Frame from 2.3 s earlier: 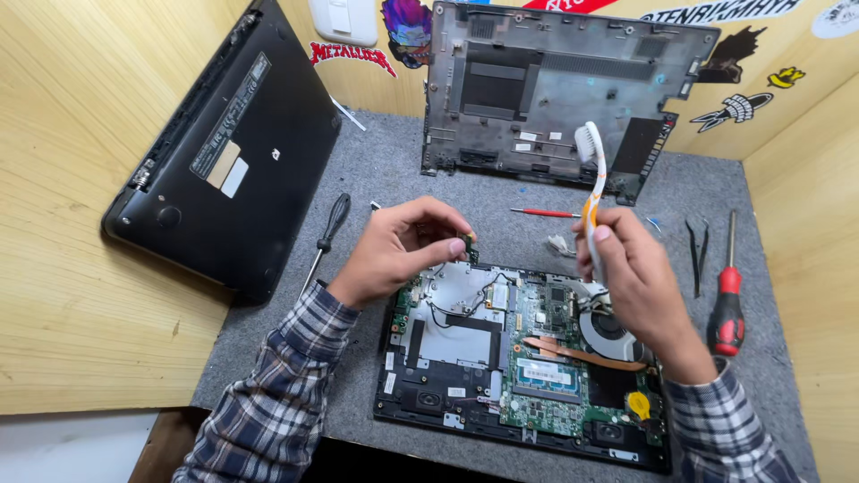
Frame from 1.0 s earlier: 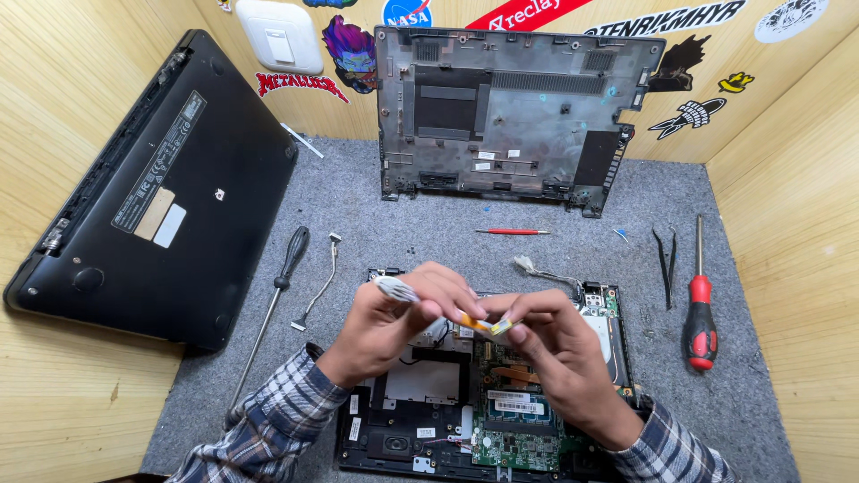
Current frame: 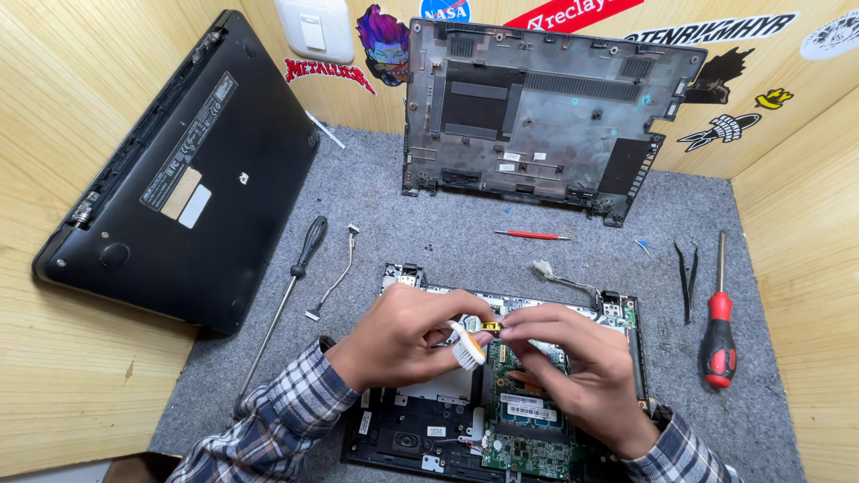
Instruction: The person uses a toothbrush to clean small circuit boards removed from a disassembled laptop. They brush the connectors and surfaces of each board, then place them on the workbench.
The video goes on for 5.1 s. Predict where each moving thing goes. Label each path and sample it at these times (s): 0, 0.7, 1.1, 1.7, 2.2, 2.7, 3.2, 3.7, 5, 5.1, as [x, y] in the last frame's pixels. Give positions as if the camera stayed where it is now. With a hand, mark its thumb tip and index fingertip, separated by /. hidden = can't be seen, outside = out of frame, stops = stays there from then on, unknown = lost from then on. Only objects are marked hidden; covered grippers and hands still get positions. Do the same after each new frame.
orange and white toothbrush: [464, 343] [445, 328] [476, 333] [497, 318] [503, 321] [504, 324] [473, 279] [505, 308] [515, 348] [513, 345]
small circuit board with yellow port: [493, 327] [522, 304] [523, 315] [537, 313] [532, 303] [527, 308] [563, 294] [558, 297] [550, 326] [549, 321]
left hand: [487, 341]/[492, 323] [452, 310]/[487, 291] [474, 339]/[489, 305] [467, 323]/[496, 300] [466, 316]/[489, 306] [469, 320]/[489, 308] [442, 286]/[457, 270] [489, 329]/[494, 326] [485, 354]/[492, 348] [484, 352]/[489, 343]
right hand: [513, 346]/[504, 338] [539, 317]/[526, 312] [536, 319]/[530, 324] [548, 309]/[536, 326] [557, 305]/[537, 299] [555, 307]/[537, 303] [588, 292]/[566, 289] [555, 312]/[535, 296] [552, 319]/[536, 334] [553, 314]/[536, 328]

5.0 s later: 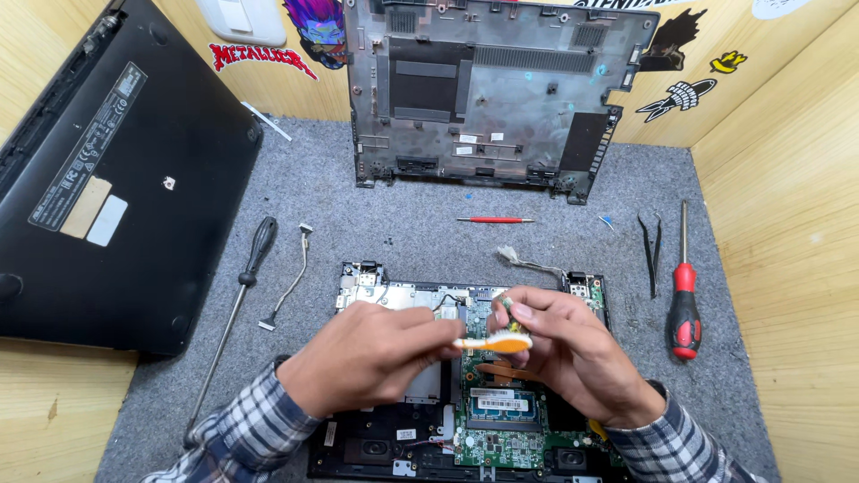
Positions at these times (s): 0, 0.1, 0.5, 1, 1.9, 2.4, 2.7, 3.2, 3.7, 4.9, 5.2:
orange and white toothbrush: [476, 343] [475, 340] [470, 341] [480, 347] [420, 255] [446, 280] [468, 302] [472, 300] [473, 301] [464, 307] [460, 307]
small circuit board with yellow port: [511, 317] [510, 312] [520, 317] [507, 315] [514, 310] [497, 305] [514, 293] [514, 296] [497, 286] [474, 295] [478, 292]
left hand: [446, 353]/[453, 345] [445, 350]/[450, 340] [445, 348]/[448, 335] [451, 353]/[456, 341] [405, 280]/[411, 272] [433, 305]/[437, 308] [443, 314]/[465, 281] [439, 317]/[439, 302] [432, 309]/[441, 294] [424, 310]/[433, 299] [419, 311]/[420, 299]
right hand: [512, 310]/[499, 326] [513, 304]/[498, 320] [522, 302]/[502, 317] [511, 306]/[494, 328] [519, 297]/[505, 313] [492, 320]/[469, 287] [502, 309]/[496, 294] [500, 312]/[492, 294] [496, 317]/[489, 309] [476, 326]/[477, 323] [479, 324]/[476, 320]

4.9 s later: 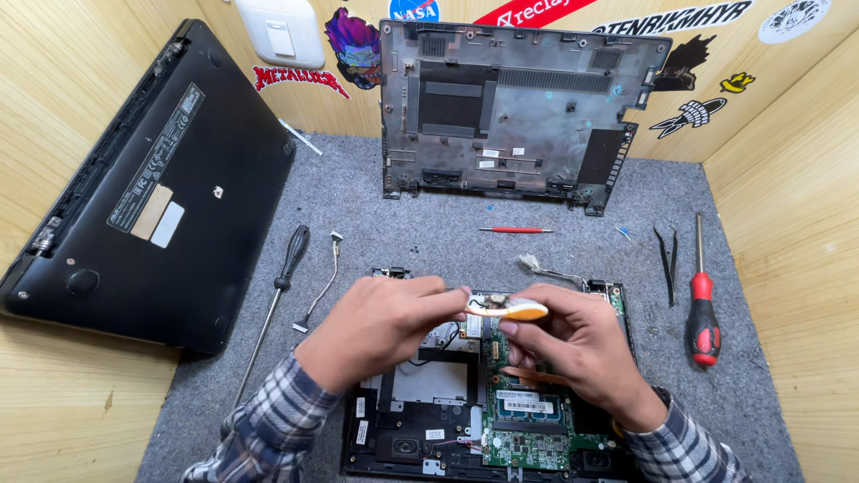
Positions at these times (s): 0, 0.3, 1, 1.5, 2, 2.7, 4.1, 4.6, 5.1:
orange and white toothbrush: [491, 311] [487, 311] [466, 310] [471, 307] [477, 306] [465, 290] [470, 364] [492, 314] [495, 312]
small circuit board with yellow port: [501, 299] [505, 297] [519, 305] [523, 310] [521, 312] [532, 307] [522, 323] [541, 303] [551, 301]
left hand: [453, 314]/[461, 303] [448, 314]/[448, 303] [433, 312]/[434, 305] [431, 315]/[452, 295] [443, 314]/[452, 303] [434, 301]/[446, 286] [476, 368]/[497, 327] [469, 314]/[474, 303] [469, 309]/[471, 302]
right hand: [503, 329]/[504, 326] [506, 327]/[503, 324] [517, 326]/[512, 312] [518, 326]/[513, 316] [512, 326]/[507, 327] [527, 324]/[522, 312] [526, 330]/[506, 326] [548, 316]/[529, 301] [560, 313]/[544, 296]

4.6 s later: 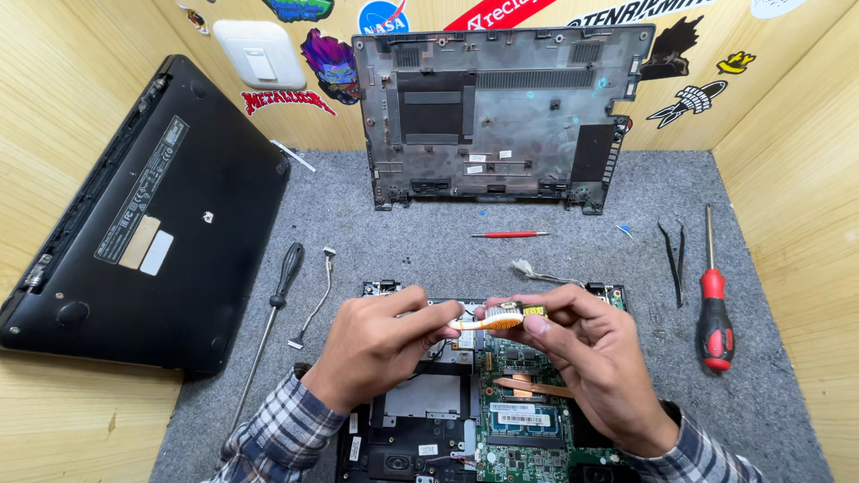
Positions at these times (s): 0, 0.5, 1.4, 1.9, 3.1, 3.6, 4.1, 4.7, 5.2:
orange and white toothbrush: [476, 323] [479, 321] [480, 324] [484, 331] [486, 325] [484, 323] [488, 324] [466, 297] [468, 307]
small circuit board with yellow port: [525, 310] [535, 307] [539, 311] [523, 324] [517, 326] [528, 308] [532, 309] [500, 334] [522, 317]
left hand: [453, 324]/[457, 313] [453, 319]/[455, 312] [454, 326]/[456, 317] [452, 327]/[458, 319] [457, 328]/[464, 316] [460, 327]/[460, 317] [465, 331]/[465, 318] [446, 315]/[452, 305] [446, 341]/[442, 330]
right hand: [532, 324]/[514, 308] [544, 321]/[529, 303] [544, 322]/[528, 304] [514, 344]/[504, 334] [505, 348]/[491, 330] [532, 325]/[520, 306] [533, 327]/[524, 307] [506, 346]/[492, 331] [520, 334]/[514, 308]

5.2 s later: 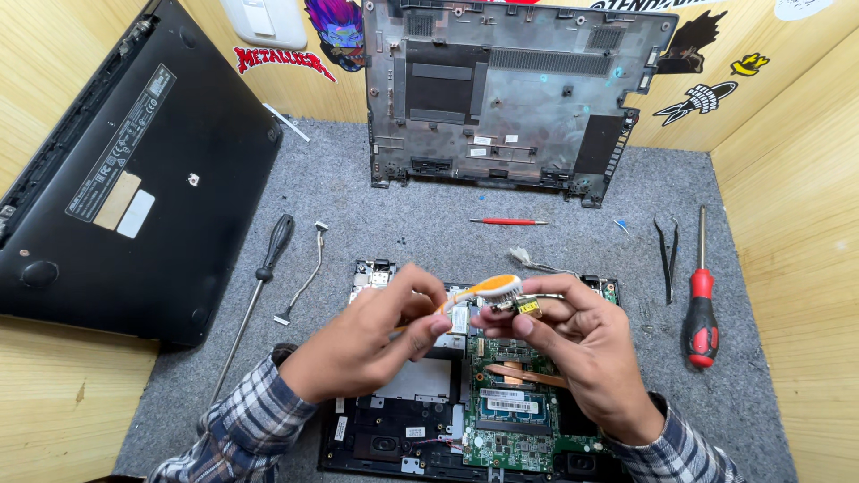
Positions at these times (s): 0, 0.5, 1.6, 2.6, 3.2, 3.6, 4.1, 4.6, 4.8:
orange and white toothbrush: [467, 293] [480, 310] [484, 311] [485, 308] [479, 303] [483, 304] [420, 245] [451, 280] [459, 288]
small circuit board with yellow port: [521, 306] [528, 295] [498, 301] [511, 311] [533, 300] [534, 293] [523, 295] [544, 302] [539, 305]
left hand: [443, 325]/[438, 315] [437, 320]/[446, 323] [446, 324]/[443, 329] [454, 327]/[439, 333] [448, 324]/[446, 322] [443, 319]/[455, 317] [397, 276]/[397, 268] [424, 300]/[425, 285] [430, 307]/[431, 295]
right hand: [518, 323]/[513, 296] [527, 312]/[515, 291] [509, 323]/[499, 303] [512, 319]/[501, 302] [517, 311]/[509, 300] [522, 310]/[516, 289] [521, 309]/[513, 284] [536, 313]/[560, 311] [525, 318]/[541, 300]

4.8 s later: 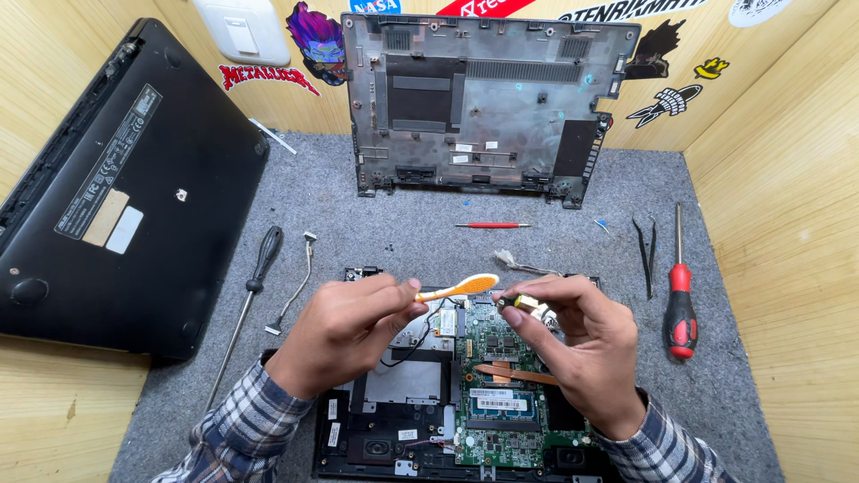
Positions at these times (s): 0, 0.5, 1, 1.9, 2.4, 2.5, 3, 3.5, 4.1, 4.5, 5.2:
orange and white toothbrush: [446, 291] [458, 310] [470, 320] [473, 320] [469, 314] [473, 316] [469, 312] stops
small circuit board with yellow port: [522, 305] [519, 311] [532, 311] [520, 323] [533, 308] [500, 326] [530, 307] [521, 310] [523, 309] [522, 312] [513, 315]
left hand: [418, 310]/[418, 299] [429, 323]/[426, 319] [442, 338]/[445, 328] [446, 338]/[446, 330] [441, 333]/[444, 322] [445, 337]/[447, 325] [441, 331]/[444, 322] [434, 329]/[437, 318] [433, 327]/[436, 312] [435, 326]/[435, 322] [435, 324]/[431, 323]
right hand: [510, 318]/[524, 300] [500, 324]/[509, 305] [514, 325]/[516, 306] [491, 334]/[493, 323] [518, 322]/[524, 300] [481, 339]/[479, 323] [515, 322]/[521, 298] [510, 322]/[513, 304] [508, 317]/[506, 288] [518, 315]/[513, 297] [502, 323]/[509, 309]

